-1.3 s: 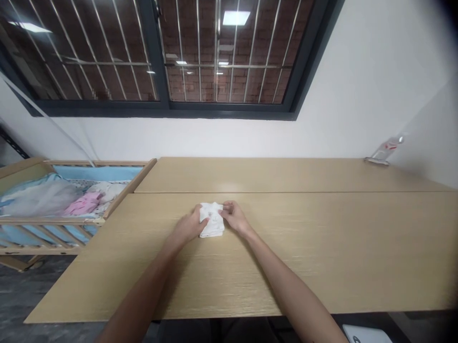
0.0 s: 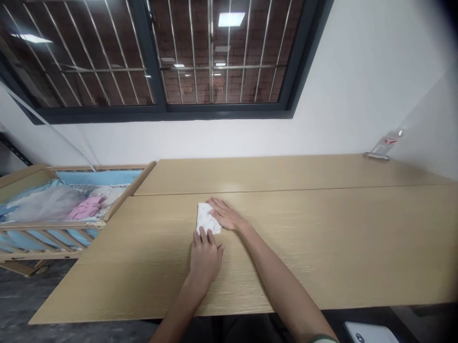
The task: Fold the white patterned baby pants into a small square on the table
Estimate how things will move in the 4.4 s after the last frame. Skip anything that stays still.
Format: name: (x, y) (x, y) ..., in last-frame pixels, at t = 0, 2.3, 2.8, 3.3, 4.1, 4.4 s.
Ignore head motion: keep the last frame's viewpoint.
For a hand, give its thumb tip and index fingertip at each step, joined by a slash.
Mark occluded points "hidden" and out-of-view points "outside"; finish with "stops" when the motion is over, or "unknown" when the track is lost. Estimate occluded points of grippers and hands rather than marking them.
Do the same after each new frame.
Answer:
white patterned baby pants: (208, 219) hidden outside outside (216, 261) (216, 257)

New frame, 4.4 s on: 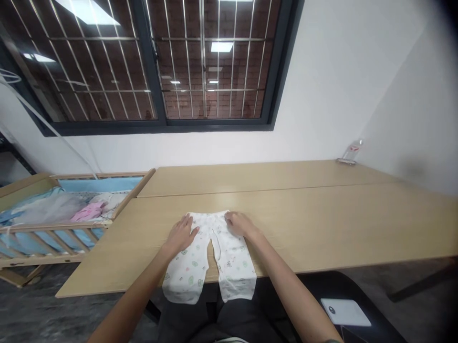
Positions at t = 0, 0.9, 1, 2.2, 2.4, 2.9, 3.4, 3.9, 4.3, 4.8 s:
white patterned baby pants: (210, 243) (209, 226) (209, 229) (191, 238) (189, 240) (187, 240) (189, 232) (189, 239) stops
left hand: (197, 227)/(192, 217) (231, 229)/(226, 233) (250, 259)/(243, 261) (182, 262)/(175, 281) (170, 267)/(165, 286) (184, 280)/(179, 265) (191, 293)/(188, 271) (186, 289)/(187, 270) (186, 286)/(187, 271) (167, 282)/(179, 276)
right hand: (228, 219)/(227, 223) (227, 195)/(227, 193) (226, 195)/(226, 194) (194, 191)/(197, 185) (190, 195)/(190, 189) (170, 222)/(168, 211) (173, 266)/(165, 250) (185, 216)/(185, 206) (192, 207)/(192, 195) (196, 290)/(188, 270)

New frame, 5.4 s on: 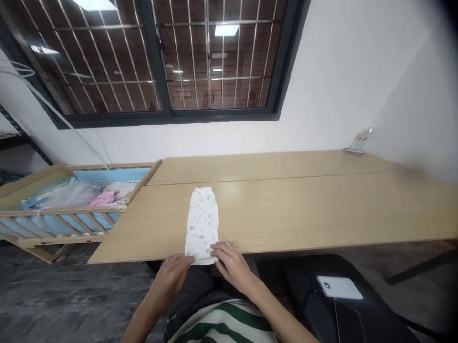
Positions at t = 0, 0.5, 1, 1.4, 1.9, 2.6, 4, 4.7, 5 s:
white patterned baby pants: (203, 225) (204, 231) (205, 213) (209, 212) (207, 209) (204, 216) (206, 205) stops
left hand: (185, 266)/(196, 261) (186, 260)/(191, 257) (197, 196)/(194, 193) (203, 214)/(200, 205) (217, 242)/(210, 230) (210, 239)/(207, 226) (196, 203)/(195, 204) (214, 207)/(207, 197) (210, 208)/(200, 199)
right hand: (218, 260)/(210, 258) (213, 257)/(210, 254) (212, 195)/(214, 192) (212, 194)/(214, 187) (190, 229)/(184, 222) (204, 202)/(203, 192) (218, 202)/(218, 201) (207, 209)/(205, 197) (211, 206)/(212, 196)

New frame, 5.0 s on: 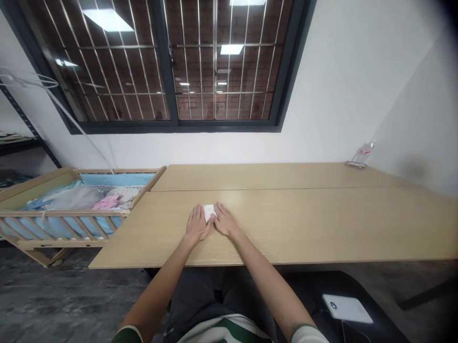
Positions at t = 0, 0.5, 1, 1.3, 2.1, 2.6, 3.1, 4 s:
left hand: (212, 216)/(202, 206) (210, 223)/(208, 206) (200, 206)/(199, 201) (204, 220)/(202, 213) (223, 240)/(217, 223) stops
right hand: (213, 214)/(214, 204) (213, 222)/(212, 206) (219, 203)/(219, 199) (216, 202)/(220, 197) (201, 233)/(193, 227) (210, 212)/(207, 205) (212, 210)/(209, 204) (217, 215)/(216, 206)

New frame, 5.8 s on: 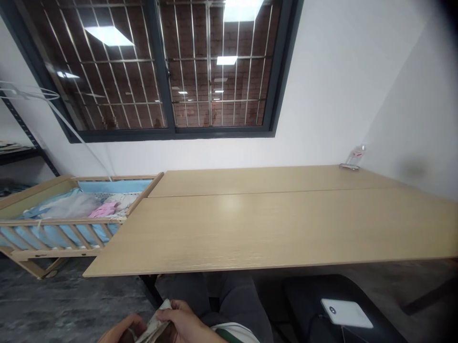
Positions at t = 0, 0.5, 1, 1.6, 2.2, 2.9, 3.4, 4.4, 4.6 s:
white patterned baby pants: (155, 326) (137, 322) (149, 282) (206, 251) (206, 246) (208, 232) (208, 229) stops
right hand: (157, 315)/(165, 306) (162, 328)/(164, 306) (190, 251)/(189, 251) (229, 222)/(228, 215) (220, 226)/(217, 222) (221, 209)/(220, 204) (220, 207)/(220, 202) unknown

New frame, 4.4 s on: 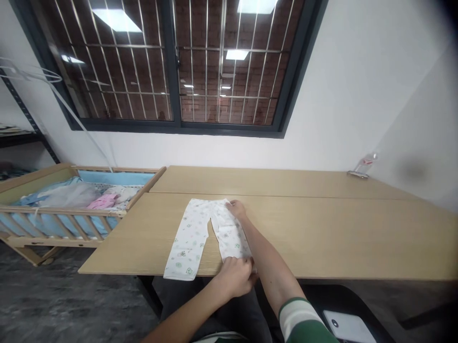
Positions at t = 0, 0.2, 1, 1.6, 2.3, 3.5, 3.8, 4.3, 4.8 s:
white patterned baby pants: (209, 231) (209, 231) (194, 235) (188, 242) (189, 232) (189, 234) (191, 236) (198, 243) (201, 252)
left hand: (256, 277)/(252, 269) (253, 273)/(249, 268) (194, 260)/(189, 270) (169, 269)/(167, 277) (190, 293)/(187, 273) (167, 278)/(181, 270) (167, 272)/(177, 268) (179, 283)/(189, 281) (181, 278)/(188, 275)

